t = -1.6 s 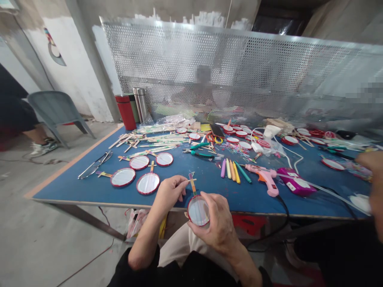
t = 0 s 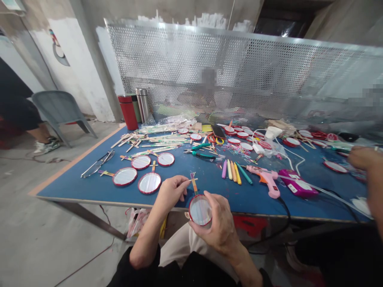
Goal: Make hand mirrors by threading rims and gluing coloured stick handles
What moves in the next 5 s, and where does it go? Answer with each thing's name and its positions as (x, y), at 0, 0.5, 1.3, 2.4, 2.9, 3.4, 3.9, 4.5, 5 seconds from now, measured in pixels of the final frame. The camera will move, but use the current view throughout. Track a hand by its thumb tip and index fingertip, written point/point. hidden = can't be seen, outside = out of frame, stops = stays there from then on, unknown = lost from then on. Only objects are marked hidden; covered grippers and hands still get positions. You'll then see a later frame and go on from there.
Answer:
red-rimmed round hand mirror with coloured handle: (200, 210) (200, 210) (199, 210) (200, 202) (199, 202) (200, 201) (200, 198) (193, 174) (187, 163)
short thin wooden stick: (193, 179) (193, 180) (193, 180) (194, 178) (193, 178) (193, 177) (192, 173) (183, 158) (178, 153)
left hand: (191, 181)/(191, 186) (191, 181)/(190, 185) (189, 179)/(190, 185) (190, 179)/(193, 187) (184, 181)/(191, 180) (182, 188)/(189, 187) (174, 190)/(184, 187) (178, 191)/(183, 187) (179, 193)/(184, 186)

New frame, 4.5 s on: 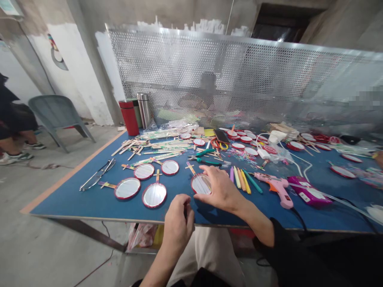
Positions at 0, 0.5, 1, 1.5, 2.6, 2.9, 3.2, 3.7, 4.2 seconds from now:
red-rimmed round hand mirror with coloured handle: (201, 185) (193, 172) stops
short thin wooden stick: (190, 167) (183, 161) stops
tiny pale scrap: (201, 184) (201, 184) (201, 184) (201, 184) (200, 186) (251, 218) hidden hidden hidden
left hand: (186, 205)/(191, 201) (187, 207)/(193, 199) (188, 208)/(193, 198) (188, 207)/(193, 198) (198, 210)/(197, 222) (200, 212)/(199, 222) (201, 213)/(200, 220) (207, 206)/(207, 216) (205, 190)/(198, 207)
right hand: (196, 195)/(198, 168) (190, 180)/(191, 158) (186, 178)/(188, 157) (186, 180)/(188, 159) (202, 181)/(201, 185) (253, 211)/(254, 220) outside/(286, 280) (263, 222)/(263, 234) (227, 178)/(227, 182)

